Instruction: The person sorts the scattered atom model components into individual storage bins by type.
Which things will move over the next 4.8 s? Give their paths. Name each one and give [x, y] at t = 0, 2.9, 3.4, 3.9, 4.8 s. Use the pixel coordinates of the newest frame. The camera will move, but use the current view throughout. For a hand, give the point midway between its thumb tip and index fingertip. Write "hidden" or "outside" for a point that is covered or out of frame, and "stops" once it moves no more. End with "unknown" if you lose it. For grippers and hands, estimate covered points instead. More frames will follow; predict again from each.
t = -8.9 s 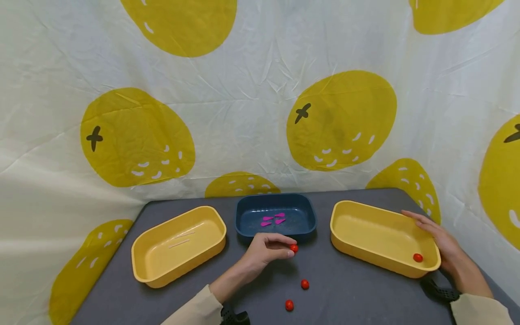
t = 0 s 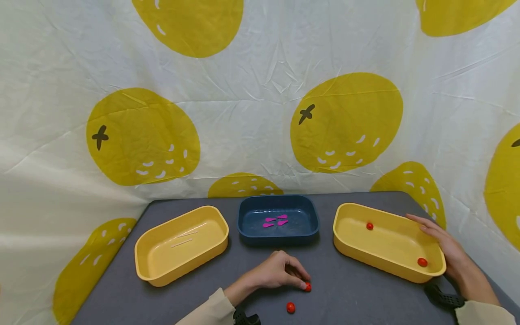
small red atom ball: [308, 287] [309, 271] [310, 262] [318, 255] [339, 236]
left hand: [313, 286] [314, 273] [315, 264] [323, 256] [346, 236]

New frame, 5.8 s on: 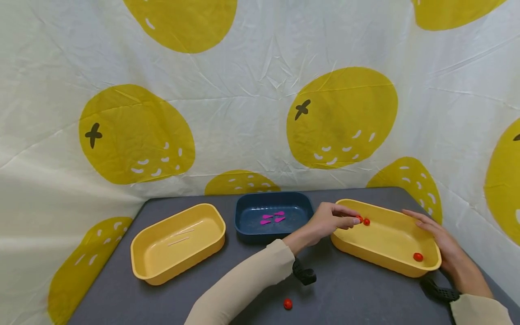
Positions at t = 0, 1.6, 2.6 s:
small red atom ball: [359, 219] hidden [372, 236]

